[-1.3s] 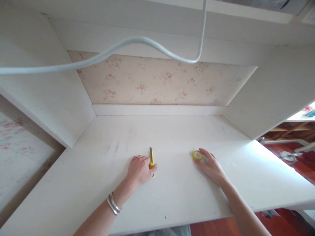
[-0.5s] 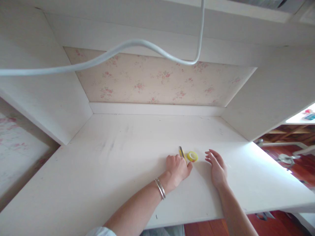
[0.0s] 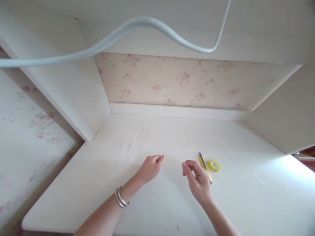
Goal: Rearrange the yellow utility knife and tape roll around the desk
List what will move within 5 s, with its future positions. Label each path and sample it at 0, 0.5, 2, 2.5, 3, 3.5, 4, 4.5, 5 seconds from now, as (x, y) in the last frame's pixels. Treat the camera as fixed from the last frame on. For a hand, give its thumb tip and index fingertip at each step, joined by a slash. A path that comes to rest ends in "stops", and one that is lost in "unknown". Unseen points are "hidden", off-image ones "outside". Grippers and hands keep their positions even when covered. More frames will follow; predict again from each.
yellow utility knife: (205, 168) (205, 168) (205, 168) (205, 168) (204, 169) (181, 156) (126, 125) (122, 126) (121, 127)
yellow tape roll: (215, 165) (215, 165) (215, 165) (215, 165) (215, 165) (215, 164) (215, 165) (198, 161) (136, 158)
yellow tape roll: (214, 167) (214, 167) (214, 167) (214, 167) (214, 167) (214, 166) (214, 167) (197, 164) (136, 161)
left hand: (164, 156)/(161, 168) (157, 151)/(160, 160) (157, 151)/(160, 161) (157, 150)/(160, 160) (215, 192)/(210, 183) (180, 166)/(182, 162) (124, 130)/(123, 129) (123, 133)/(122, 131) (138, 162)/(139, 155)
right hand: (184, 166)/(183, 168) (156, 150)/(157, 161) (156, 151)/(157, 161) (156, 150)/(157, 161) (232, 172)/(225, 176) (213, 168)/(220, 159) (210, 165)/(216, 160) (195, 164)/(201, 155) (143, 164)/(138, 149)

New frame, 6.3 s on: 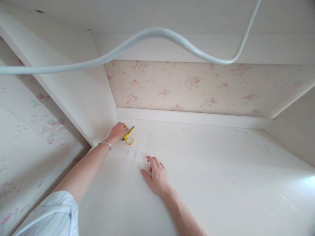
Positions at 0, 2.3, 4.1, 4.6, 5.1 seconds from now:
left hand: (128, 128)/(126, 129) (166, 172)/(168, 177) (161, 167)/(164, 167) (150, 155)/(155, 155) (152, 156)/(157, 156)
right hand: (144, 170)/(145, 158) (153, 160)/(148, 159) (145, 169)/(144, 164) (142, 177)/(141, 164) (143, 178)/(143, 163)

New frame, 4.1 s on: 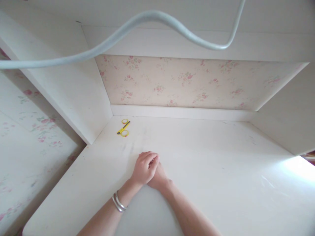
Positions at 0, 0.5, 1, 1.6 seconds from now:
left hand: (157, 158)/(160, 158) (147, 149)/(151, 149) (148, 150)/(153, 150) (154, 154)/(157, 155)
right hand: (143, 162)/(141, 157) (140, 170)/(138, 157) (141, 171)/(140, 157) (142, 172)/(140, 159)

